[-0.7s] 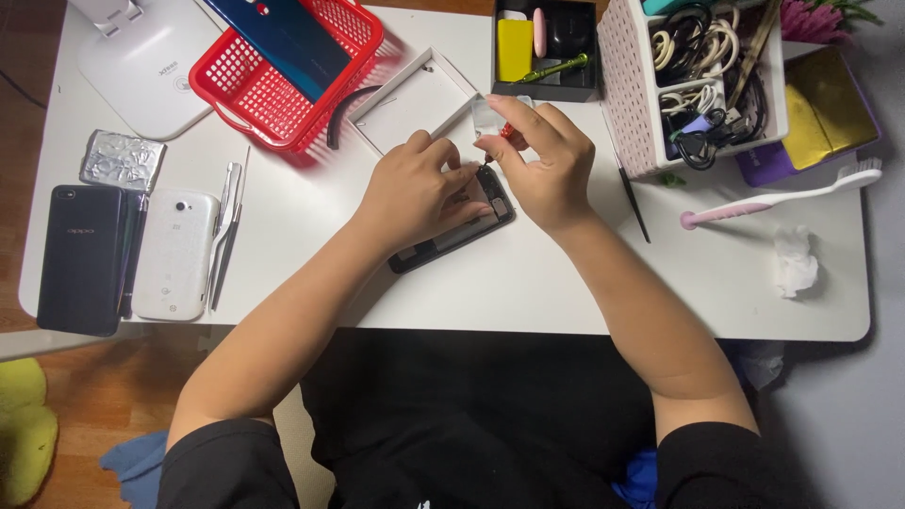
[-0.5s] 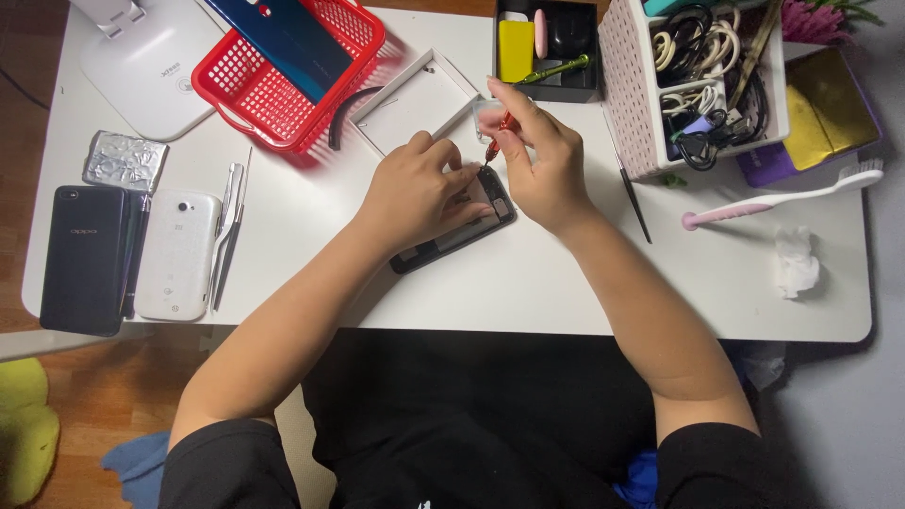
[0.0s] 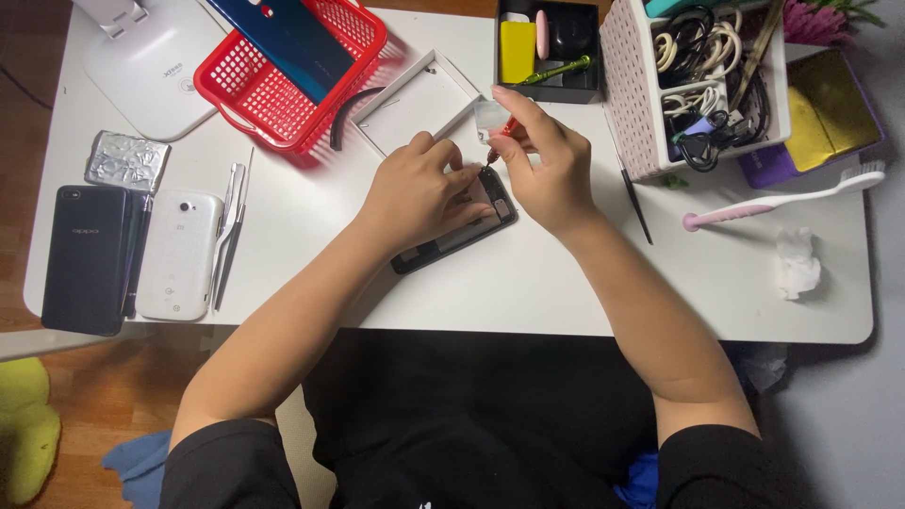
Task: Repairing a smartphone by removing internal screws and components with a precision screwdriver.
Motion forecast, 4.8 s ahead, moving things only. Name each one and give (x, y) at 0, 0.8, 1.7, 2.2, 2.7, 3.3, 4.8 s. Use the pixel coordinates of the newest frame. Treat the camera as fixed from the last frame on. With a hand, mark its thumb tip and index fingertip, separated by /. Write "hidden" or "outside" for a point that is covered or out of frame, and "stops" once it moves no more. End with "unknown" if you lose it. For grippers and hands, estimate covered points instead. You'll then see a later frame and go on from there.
red precision screwdriver: (505, 134) (515, 119) (518, 119) (541, 113) (533, 125) (523, 131) (521, 133)
left hand: (492, 211)/(471, 180) (491, 211)/(472, 174) (490, 213)/(474, 172) (483, 233)/(468, 169) (478, 230)/(448, 187) (474, 238)/(451, 185) (474, 236)/(450, 183)
right hand: (496, 132)/(500, 96) (512, 112)/(527, 103) (514, 109)/(527, 101) (549, 97)/(564, 84) (538, 111)/(549, 90) (526, 118)/(533, 100) (521, 117)/(524, 97)

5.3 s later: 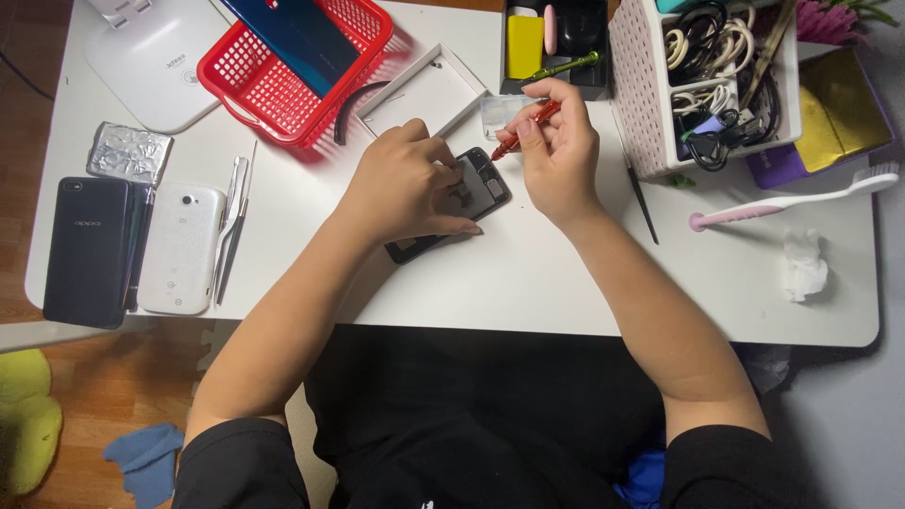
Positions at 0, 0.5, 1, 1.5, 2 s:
right hand: (525, 118)/(527, 95) (524, 118)/(527, 97) (535, 109)/(537, 89) (535, 110)/(537, 92) (508, 122)/(516, 88)

